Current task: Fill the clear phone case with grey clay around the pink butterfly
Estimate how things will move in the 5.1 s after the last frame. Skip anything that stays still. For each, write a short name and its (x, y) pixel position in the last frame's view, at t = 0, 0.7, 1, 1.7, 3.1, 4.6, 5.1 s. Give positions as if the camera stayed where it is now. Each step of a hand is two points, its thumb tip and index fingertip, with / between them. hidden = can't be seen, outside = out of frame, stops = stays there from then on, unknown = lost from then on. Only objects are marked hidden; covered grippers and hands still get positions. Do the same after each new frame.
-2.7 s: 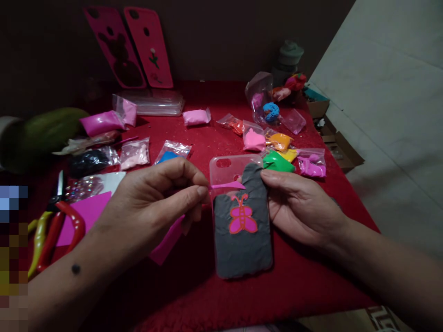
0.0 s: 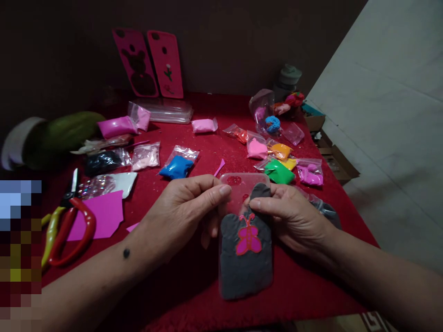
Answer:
clear phone case with grey clay and pink butterfly: (246, 235) (249, 234) (249, 236) (245, 243) (223, 235) (227, 233) (229, 232)
left hand: (235, 187)/(224, 214) (235, 188)/(225, 217) (235, 188)/(225, 217) (243, 183)/(238, 185) (242, 183)/(231, 182) (233, 192)/(229, 180) (231, 185)/(229, 182)
right hand: (247, 204)/(250, 206) (251, 199)/(252, 201) (249, 196)/(253, 201) (253, 196)/(249, 196) (237, 176)/(244, 189) (235, 177)/(232, 184) (235, 177)/(238, 187)

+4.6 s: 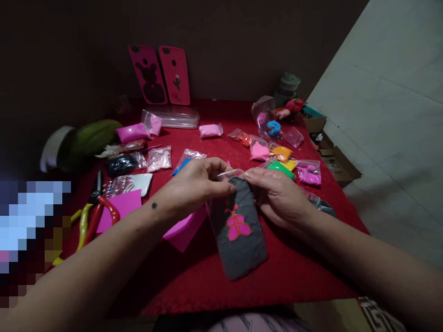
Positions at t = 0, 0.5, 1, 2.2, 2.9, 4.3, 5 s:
clear phone case with grey clay and pink butterfly: (236, 223) (237, 223) (239, 223) (239, 223) (239, 222) (238, 227) (242, 230)
left hand: (240, 189)/(237, 179) (238, 183)/(236, 180) (238, 183)/(236, 179) (239, 187)/(235, 178) (233, 186)/(232, 176) (241, 187)/(234, 184) (243, 192)/(238, 188)
right hand: (242, 176)/(239, 182) (242, 176)/(244, 184) (242, 176)/(244, 184) (241, 177)/(244, 185) (242, 177)/(242, 183) (236, 187)/(242, 195) (236, 183)/(240, 194)

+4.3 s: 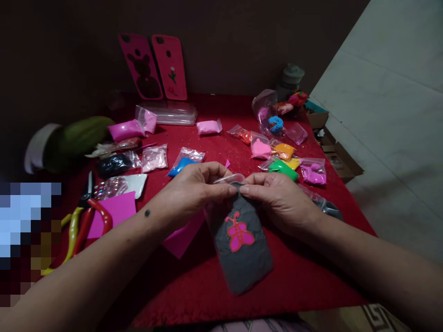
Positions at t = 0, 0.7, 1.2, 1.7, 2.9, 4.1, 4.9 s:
left hand: (241, 189)/(234, 186) (244, 195)/(238, 190) (245, 196)/(239, 189) (241, 194)/(239, 188) (235, 176)/(230, 186) (230, 175)/(227, 182) (238, 179)/(235, 186)
right hand: (237, 190)/(243, 197) (236, 185)/(241, 197) (244, 174)/(241, 194) (241, 188)/(245, 195) (243, 192)/(245, 196) (244, 195)/(243, 195) (242, 184)/(248, 196)

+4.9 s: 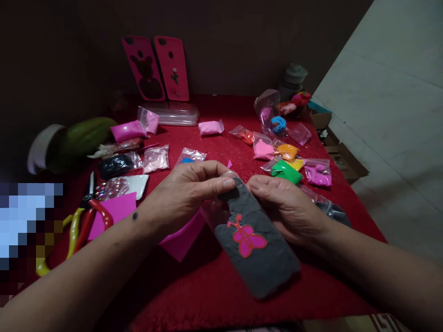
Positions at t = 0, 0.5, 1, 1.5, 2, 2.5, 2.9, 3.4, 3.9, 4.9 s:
clear phone case with grey clay and pink butterfly: (249, 236) (253, 245) (250, 242) (248, 244) (249, 243) (248, 240) (250, 240) (246, 243) stops
left hand: (240, 180)/(237, 187) (249, 191)/(243, 194) (245, 189)/(240, 191) (246, 186)/(241, 201) (246, 183)/(241, 198) (243, 188)/(244, 194) (242, 194)/(243, 178) (243, 189)/(242, 178) (244, 189)/(241, 175) (245, 180)/(244, 180)

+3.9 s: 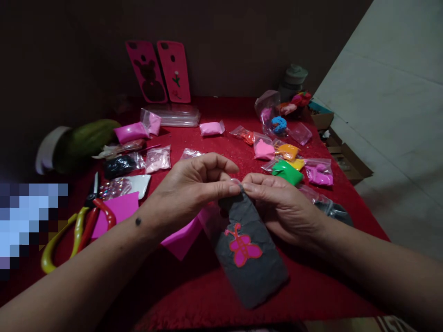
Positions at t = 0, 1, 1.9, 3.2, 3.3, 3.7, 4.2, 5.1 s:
left hand: (244, 187)/(240, 174) (244, 178)/(243, 178) (240, 181)/(240, 174) (234, 175)/(236, 173) (236, 177)/(237, 173) (242, 196)/(240, 176) (241, 205)/(242, 177) (244, 207)/(246, 180)
right hand: (239, 186)/(243, 193) (239, 185)/(246, 192) (239, 183)/(248, 192) (233, 198)/(242, 198) (235, 195)/(243, 197) (234, 200)/(238, 197) (231, 192)/(240, 195) (241, 184)/(240, 195)

